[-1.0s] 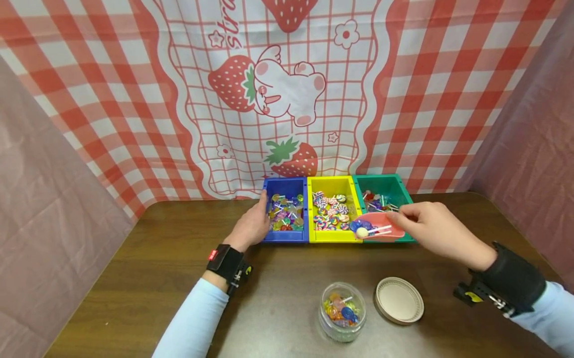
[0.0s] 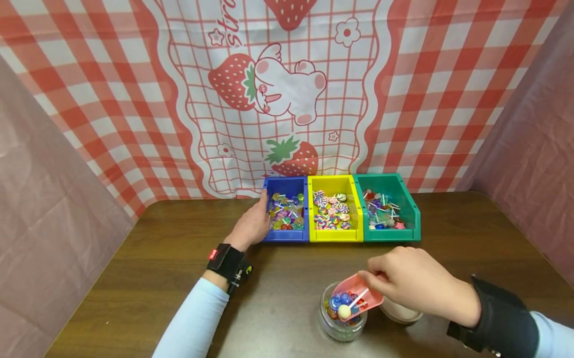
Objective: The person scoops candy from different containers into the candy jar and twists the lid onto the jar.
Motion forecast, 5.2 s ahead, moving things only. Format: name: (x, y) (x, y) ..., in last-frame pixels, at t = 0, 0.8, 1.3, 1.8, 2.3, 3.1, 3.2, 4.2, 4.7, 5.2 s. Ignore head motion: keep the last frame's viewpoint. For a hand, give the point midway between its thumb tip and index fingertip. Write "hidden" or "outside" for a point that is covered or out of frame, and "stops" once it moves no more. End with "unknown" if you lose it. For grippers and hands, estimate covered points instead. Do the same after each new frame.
pink plastic scoop: (357, 295) (350, 300) (354, 295) (346, 299) (352, 292) (352, 294) (351, 294) (342, 211) hidden hidden
right hand: (376, 280) (365, 284) (371, 280) (365, 284) (370, 281) (364, 280) (363, 282) (352, 201) (343, 198) (340, 203)

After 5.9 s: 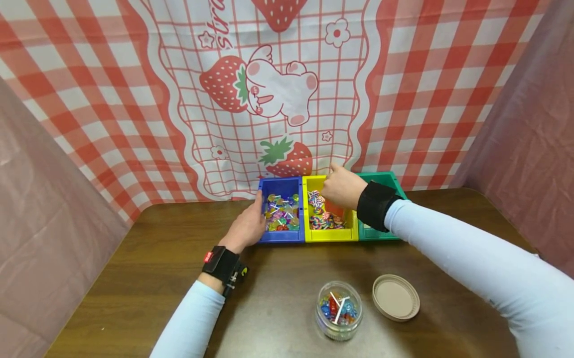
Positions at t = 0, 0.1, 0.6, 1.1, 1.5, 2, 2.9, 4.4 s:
pink plastic scoop: (335, 207) (336, 207) (337, 207) (333, 206) (329, 205) (326, 207) (328, 213) (322, 208)

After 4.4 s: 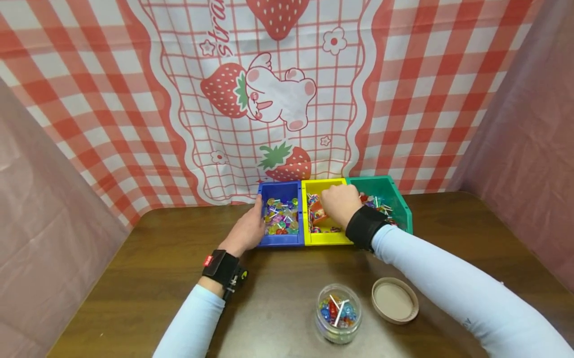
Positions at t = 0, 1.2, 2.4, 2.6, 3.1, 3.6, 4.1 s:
pink plastic scoop: (321, 211) (322, 213) (326, 212) (327, 212) (331, 209) (342, 224) (344, 264)
right hand: (334, 201) (335, 201) (344, 205) (347, 206) (352, 206) (361, 220) (359, 251)

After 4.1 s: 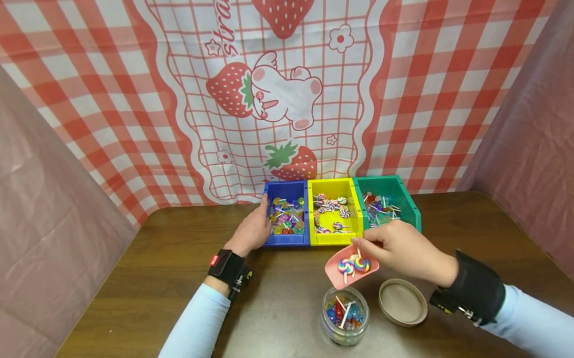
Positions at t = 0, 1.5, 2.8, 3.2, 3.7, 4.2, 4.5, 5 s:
pink plastic scoop: (351, 266) (354, 251) (334, 203) (338, 207) (337, 210) (340, 219) (335, 218) (329, 210)
right hand: (366, 252) (369, 237) (345, 199) (350, 200) (345, 200) (350, 211) (345, 212) (345, 209)

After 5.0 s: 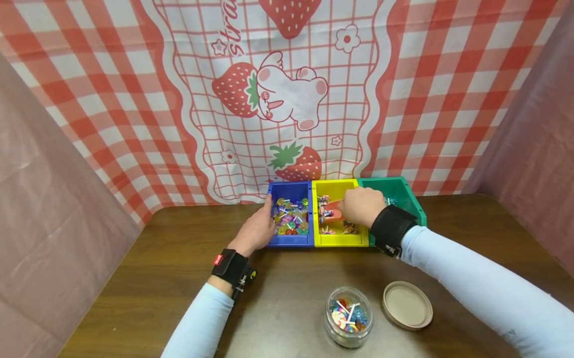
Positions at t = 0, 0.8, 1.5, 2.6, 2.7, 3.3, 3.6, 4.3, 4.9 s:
pink plastic scoop: (334, 211) (331, 209) (331, 214) (349, 208) (352, 211) (357, 243) (359, 269) (366, 293) (369, 287)
right hand: (349, 210) (346, 208) (347, 210) (371, 211) (373, 213) (379, 241) (384, 262) (385, 287) (391, 281)

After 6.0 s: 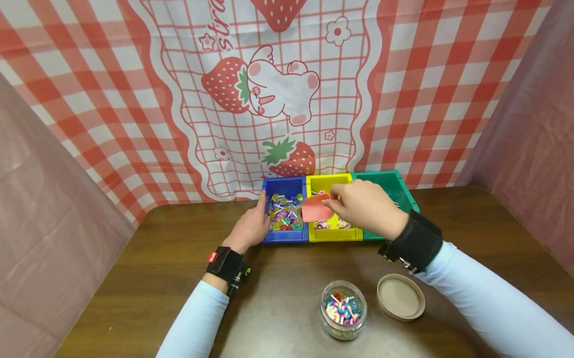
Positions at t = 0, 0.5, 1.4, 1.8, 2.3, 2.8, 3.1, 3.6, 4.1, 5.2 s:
pink plastic scoop: (317, 208) (290, 211) (293, 223) (290, 224) (285, 224) (278, 217) (275, 215) (281, 216) (279, 206) (284, 198)
right hand: (335, 206) (298, 208) (295, 205) (295, 204) (296, 204) (290, 204) (287, 201) (296, 203) (294, 198) (305, 197)

